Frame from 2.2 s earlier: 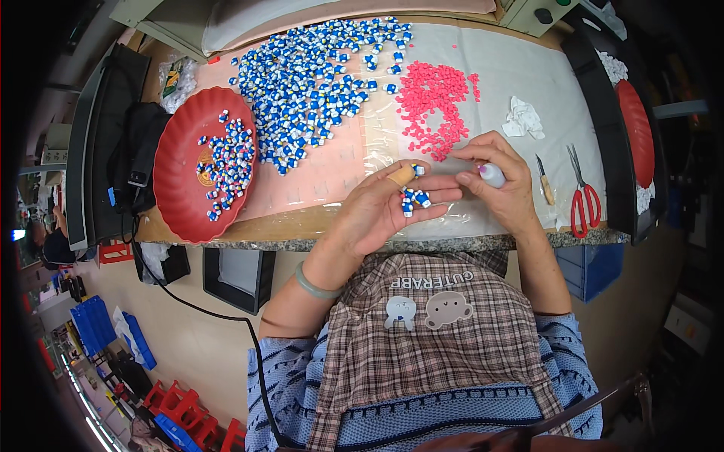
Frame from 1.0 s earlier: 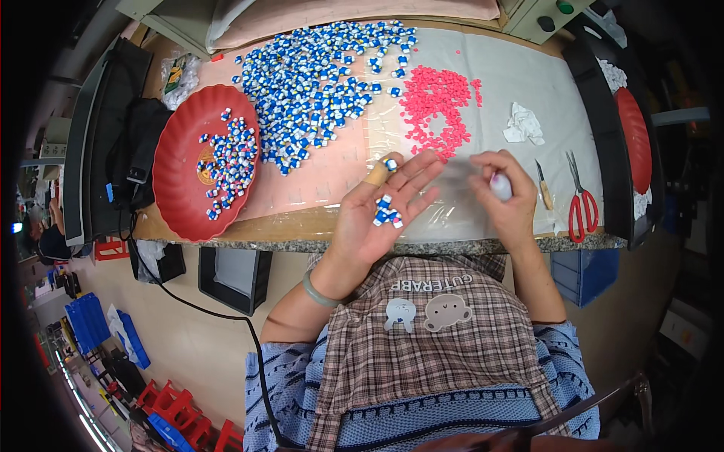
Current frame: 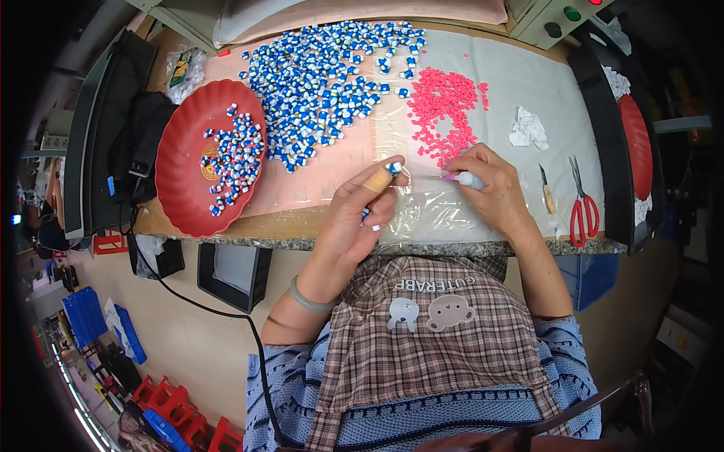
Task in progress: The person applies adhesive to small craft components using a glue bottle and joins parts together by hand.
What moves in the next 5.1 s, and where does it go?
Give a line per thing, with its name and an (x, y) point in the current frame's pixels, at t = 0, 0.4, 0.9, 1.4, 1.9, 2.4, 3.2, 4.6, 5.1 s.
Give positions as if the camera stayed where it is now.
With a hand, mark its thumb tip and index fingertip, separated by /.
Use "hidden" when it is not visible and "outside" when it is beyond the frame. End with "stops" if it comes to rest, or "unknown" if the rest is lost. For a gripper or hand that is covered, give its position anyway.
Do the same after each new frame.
small glue bottle with purple nozzle: (468, 180) (468, 177) (472, 196) (468, 196) (468, 203) (473, 191) (472, 191) (485, 183) (510, 190)
handful of blue-and-white craft pieces: (369, 217) (376, 218) (389, 212) hidden hidden hidden (344, 182) (385, 178) (395, 198)
blue-and-white craft piece: (394, 167) (406, 178) (427, 193) (430, 198) (432, 206) (424, 189) hidden hidden hidden
blue-and-white craft piece: (403, 93) (403, 93) (403, 93) (403, 93) (403, 93) (403, 93) (403, 93) (428, 177) (432, 186)
left hand: (381, 173)/(399, 158) (396, 181)/(413, 169) (423, 199)/(430, 184) (426, 206)/(430, 189) (423, 209)/(435, 192) (416, 194)/(428, 181) (340, 140)/(363, 133) (415, 171)/(428, 165) (426, 197)/(434, 176)
right hand: (464, 184)/(455, 167) (462, 183)/(462, 169) (440, 199)/(449, 190) (437, 200)/(450, 190) (437, 204)/(446, 187) (442, 199)/(449, 177) (444, 191)/(449, 184) (477, 185)/(481, 162) (505, 189)/(516, 150)

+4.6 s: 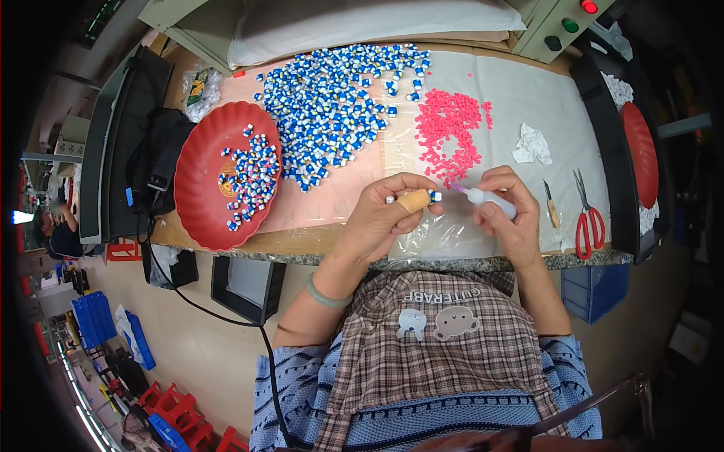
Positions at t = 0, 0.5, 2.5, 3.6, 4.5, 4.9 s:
small glue bottle with purple nozzle: (489, 201) (512, 208) (469, 190) (462, 197) (466, 194) (478, 207)
handful of blue-and-white craft pieces: (395, 198) (404, 217) (373, 216) (344, 209) (350, 211) (403, 227)
blue-and-white craft piece: (434, 197) (439, 205) (405, 202) (374, 191) (378, 195) (432, 215)
left hand: (423, 192)/(435, 185) (434, 215)/(441, 195) (401, 211)/(407, 195) (371, 201)/(374, 183) (374, 202)/(378, 185) (426, 220)/(433, 206)
right hand: (481, 204)/(485, 181) (507, 207)/(518, 169) (466, 192)/(469, 181) (463, 203)/(451, 188) (464, 199)/(460, 186) (454, 216)/(458, 208)

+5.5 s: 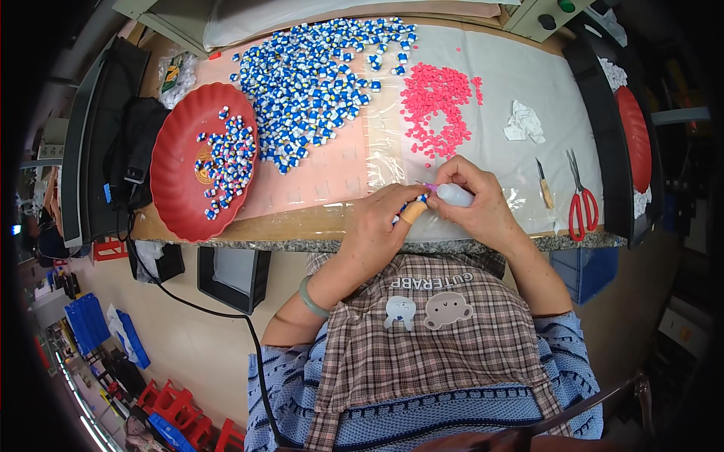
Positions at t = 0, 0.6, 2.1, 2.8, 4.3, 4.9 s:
small glue bottle with purple nozzle: (454, 194) (459, 186) (496, 171) (506, 167) (486, 197) (467, 173)
handful of blue-and-white craft pieces: (399, 214) (388, 208) hidden (392, 193) (389, 205) (351, 199)
blue-and-white craft piece: (364, 99) (364, 99) (367, 97) (425, 187) (423, 192) (383, 183)
left hand: (419, 207)/(421, 192) (415, 205)/(424, 196) (360, 124)/(354, 113) (418, 188)/(428, 176) (417, 199)/(425, 183) (380, 191)/(385, 175)
right hand: (431, 199)/(441, 186) (431, 195)/(441, 175) (485, 170)/(487, 157) (495, 167)/(502, 141) (471, 200)/(488, 160) (451, 176)/(455, 159)

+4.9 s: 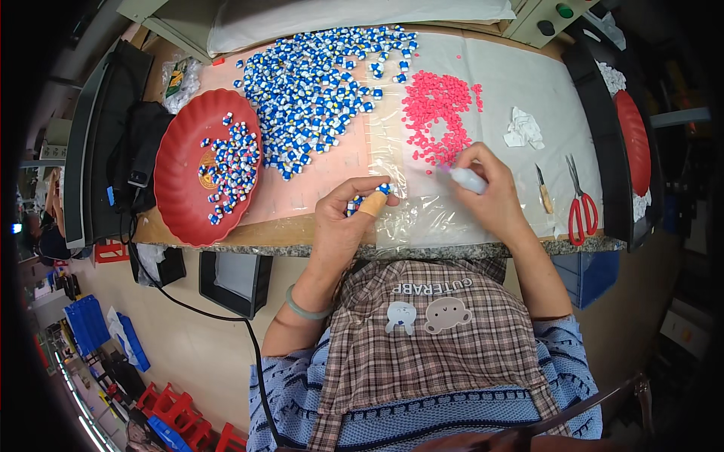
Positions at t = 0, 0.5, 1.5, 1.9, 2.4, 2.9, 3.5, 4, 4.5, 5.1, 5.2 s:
small glue bottle with purple nozzle: (468, 180) (447, 177) (467, 195) (456, 203) (457, 199) (465, 191) (477, 186) (479, 189) (482, 193) stops
handful of blue-and-white craft pieces: (354, 205) (339, 200) (388, 215) (397, 219) (399, 221) (379, 209) (247, 146) hidden hidden hidden hidden
blue-and-white craft piece: (386, 189) (368, 183) (418, 203) (422, 208) (424, 209) (412, 199) hidden hidden hidden hidden hidden
left hand: (383, 197)/(388, 181) (365, 190)/(368, 174) (412, 210)/(420, 194) (419, 215)/(423, 199) (420, 216)/(426, 202) (399, 203)/(410, 188) (242, 143)/(242, 135) (335, 170)/(297, 133) (356, 145)/(362, 116) (367, 172)/(386, 152) (368, 173)/(388, 151)
right hand: (453, 182)/(456, 166) (453, 184)/(440, 166) (440, 205)/(445, 200) (432, 208)/(439, 199) (430, 209)/(441, 189) (436, 203)/(443, 179) (454, 191)/(458, 187) (455, 192)/(459, 189) (459, 198)/(462, 193) stops

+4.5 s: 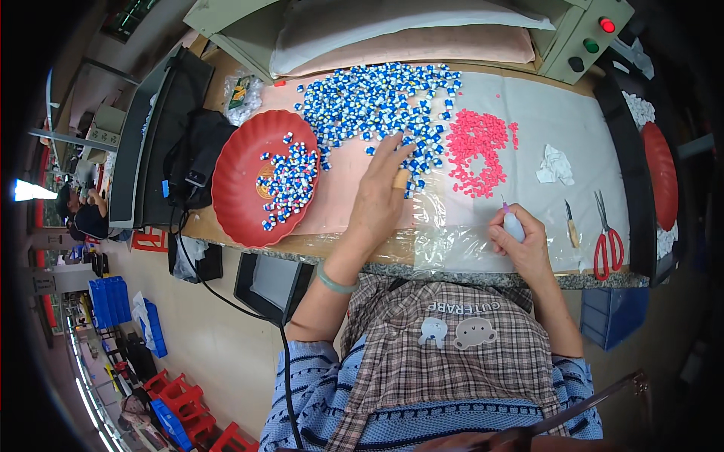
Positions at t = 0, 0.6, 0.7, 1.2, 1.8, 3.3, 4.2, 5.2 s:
small glue bottle with purple nozzle: (512, 225) (515, 224) (515, 223) (514, 222) (526, 218) (521, 232) (513, 237) (518, 201)
blue-and-white craft piece: hidden hidden hidden (436, 200) (455, 224) (462, 231) (463, 232) (456, 230)
left hand: (403, 174)/(410, 148) (411, 199)/(429, 183) (413, 200)/(431, 182) (431, 198)/(442, 187) (447, 218)/(459, 205) (458, 236)/(465, 224) (461, 238)/(466, 226) (453, 237)/(461, 224)
right hand: (491, 228)/(495, 224) (493, 225)/(497, 222) (493, 225)/(497, 222) (502, 222)/(508, 208) (519, 216)/(524, 207) (520, 233)/(526, 199) (501, 239)/(517, 206) (505, 202)/(510, 187)

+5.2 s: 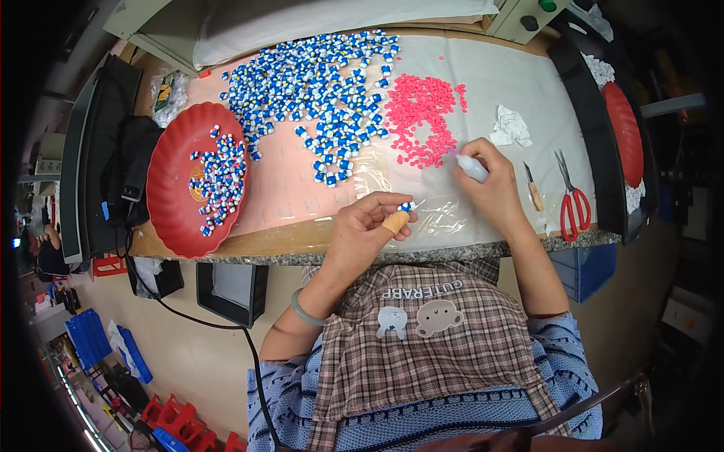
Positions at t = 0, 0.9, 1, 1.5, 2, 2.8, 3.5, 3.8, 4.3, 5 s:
small glue bottle with purple nozzle: (472, 167) (465, 170) (461, 170) (469, 169) (475, 173) (456, 199) (452, 200) (563, 211) (649, 337) hidden
blue-and-white craft piece: (406, 207) (408, 208) (408, 209) (408, 209) (407, 207) (415, 207) (415, 208) (358, 204) hidden hidden
left hand: (403, 215)/(410, 199) (406, 217)/(412, 200) (406, 217)/(412, 200) (407, 217)/(413, 201) (406, 216)/(412, 199) (412, 214)/(416, 197) (410, 216)/(418, 202) (353, 214)/(370, 196) outside unknown
right hand: (457, 169)/(461, 154) (453, 173)/(454, 161) (451, 172)/(453, 160) (455, 171)/(458, 166) (447, 184)/(444, 179) (428, 209)/(431, 201) (425, 208)/(435, 197) (546, 229)/(527, 198) (622, 385)/(648, 380) (657, 351)/(661, 364)

